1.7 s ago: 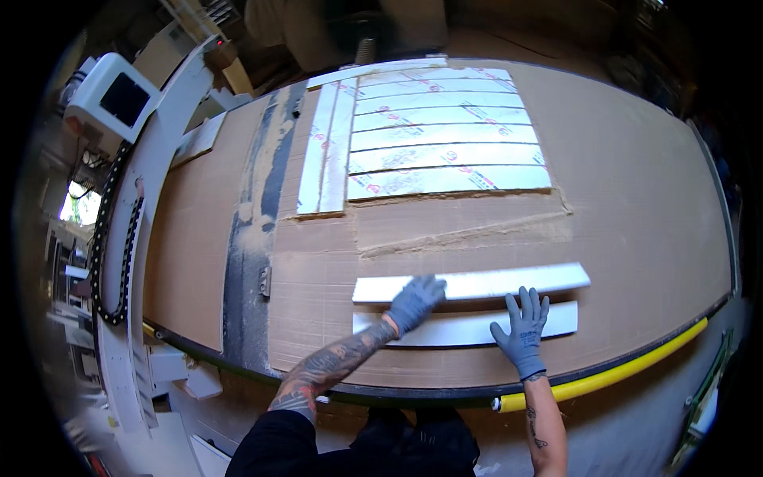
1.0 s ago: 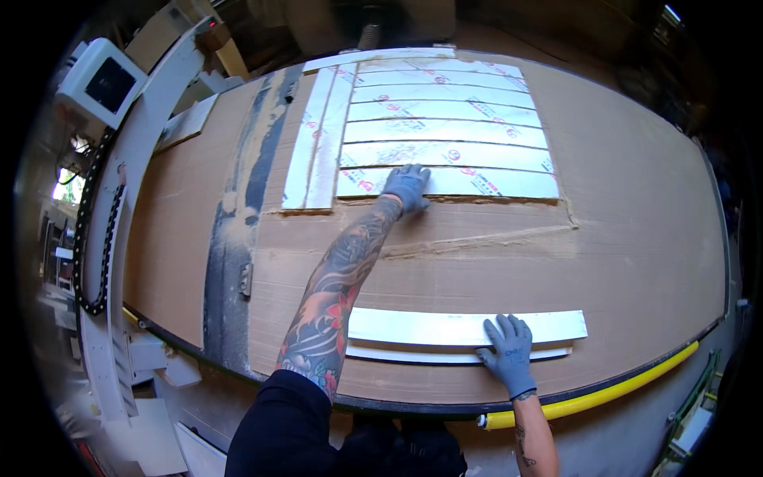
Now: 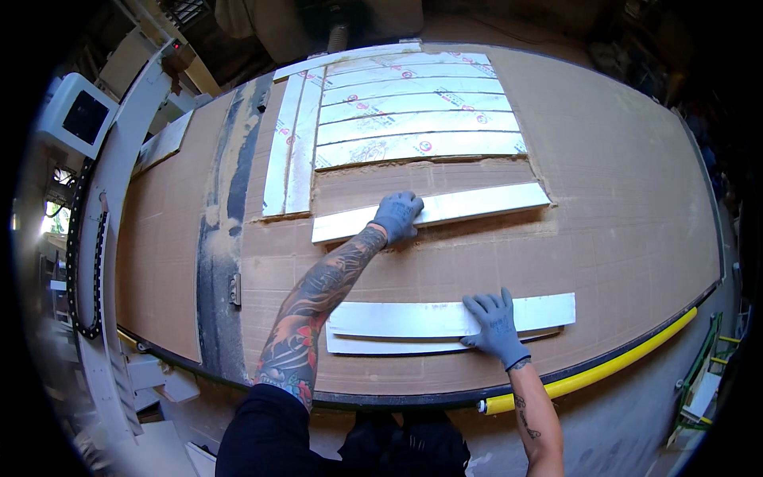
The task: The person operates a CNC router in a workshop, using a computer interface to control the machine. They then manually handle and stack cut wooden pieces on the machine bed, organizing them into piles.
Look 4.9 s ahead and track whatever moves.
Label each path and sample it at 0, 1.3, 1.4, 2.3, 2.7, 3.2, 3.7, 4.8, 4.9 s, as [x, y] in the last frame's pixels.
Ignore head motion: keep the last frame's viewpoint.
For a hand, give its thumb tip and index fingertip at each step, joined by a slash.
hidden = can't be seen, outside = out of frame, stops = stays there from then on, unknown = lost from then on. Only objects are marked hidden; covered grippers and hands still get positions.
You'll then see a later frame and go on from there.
white wooden strip: [432, 209] [444, 323] [452, 320] [438, 327] hidden hidden hidden hidden hidden
white wooden strip: [421, 145] [421, 145] [419, 145] [432, 215] [431, 316] [445, 320] [437, 321] stops
left hand: [414, 226]/[418, 209] [401, 167]/[395, 144] [400, 164]/[391, 136] [422, 228]/[437, 212] [433, 333]/[447, 322] [407, 310]/[414, 302] [295, 200]/[265, 186] [314, 198]/[293, 186] [316, 201]/[294, 186]
right hand: [466, 339]/[468, 300] [457, 323]/[465, 304] [459, 322]/[468, 303] [460, 322]/[471, 301] [467, 318]/[478, 301] [466, 322]/[479, 305] stops

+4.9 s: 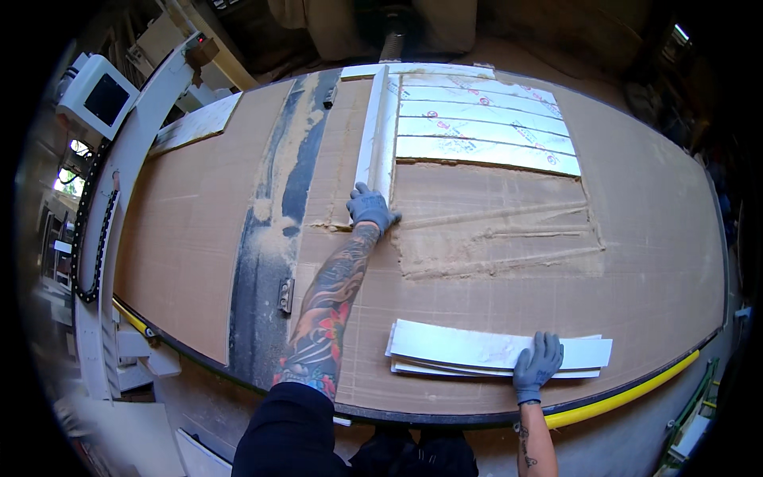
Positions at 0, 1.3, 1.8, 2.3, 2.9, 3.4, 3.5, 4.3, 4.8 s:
stack of white wooden strips: [496, 370] [494, 369] [498, 371] [499, 374] [499, 374] [481, 380] [480, 377] [495, 366] [505, 360]
pair of white wooden strips: [378, 141] [356, 141] [436, 194] [527, 346] [512, 353] [498, 356] [499, 354] [495, 362] [503, 360]
left hand: [392, 215]/[368, 196] [363, 194]/[350, 187] [385, 281]/[377, 264] [436, 366]/[446, 354] [406, 353]/[431, 351] [401, 362]/[431, 334] [402, 358]/[431, 329] [412, 379]/[431, 334] [397, 334]/[391, 316]
right hand: [526, 352]/[539, 337] [525, 350]/[538, 335] [523, 349]/[539, 335] [557, 357]/[572, 326] [534, 373]/[542, 357] [523, 386]/[533, 363] [522, 386]/[531, 355] [528, 382]/[527, 343] [605, 345]/[616, 333]

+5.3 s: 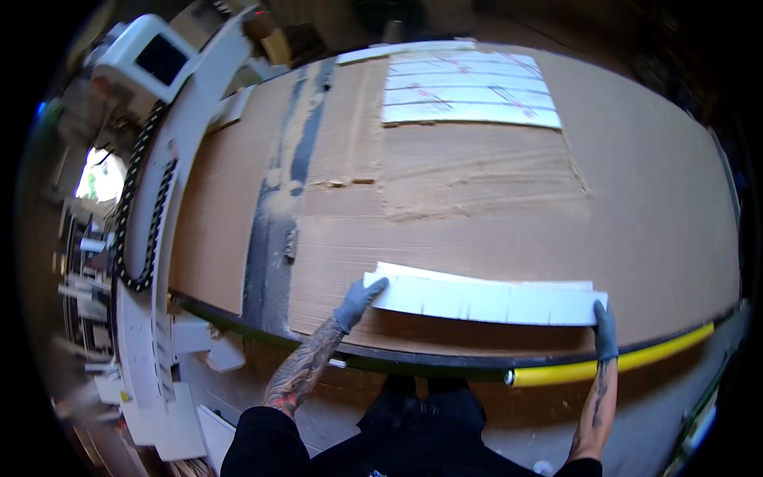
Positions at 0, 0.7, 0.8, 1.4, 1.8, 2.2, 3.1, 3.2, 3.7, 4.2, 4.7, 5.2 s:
stack of white wooden strips: [484, 301] [507, 313] stops
white wooden strip: [472, 114] [472, 114] [472, 114] [463, 115] [471, 130] [477, 145] [511, 274] [505, 284] [503, 283] [503, 281] [507, 276] [520, 275]
white wooden strip: [470, 97] [470, 97] [470, 97] [470, 97] [470, 97] [470, 97] [470, 97] [470, 97] [463, 97] [479, 116] [497, 187] [510, 260]
left hand: [384, 282]/[385, 284] [404, 279]/[404, 274] [393, 244]/[390, 238] [420, 123]/[415, 106] [424, 146]/[421, 123] [431, 164]/[432, 154] [449, 279]/[456, 266] [453, 252]/[460, 241] [429, 111]/[418, 89] [443, 134]/[437, 112] [445, 202]/[442, 197] [437, 267]/[439, 255]
right hand: [599, 302]/[594, 295] [543, 261]/[559, 240] [504, 260]/[524, 239] [488, 266]/[517, 239] [486, 266]/[518, 238] [487, 263]/[514, 239] [508, 295]/[520, 273] [509, 296]/[519, 276] [508, 295]/[516, 278] [507, 295]/[516, 278] [507, 292]/[516, 279] [527, 399]/[539, 392]

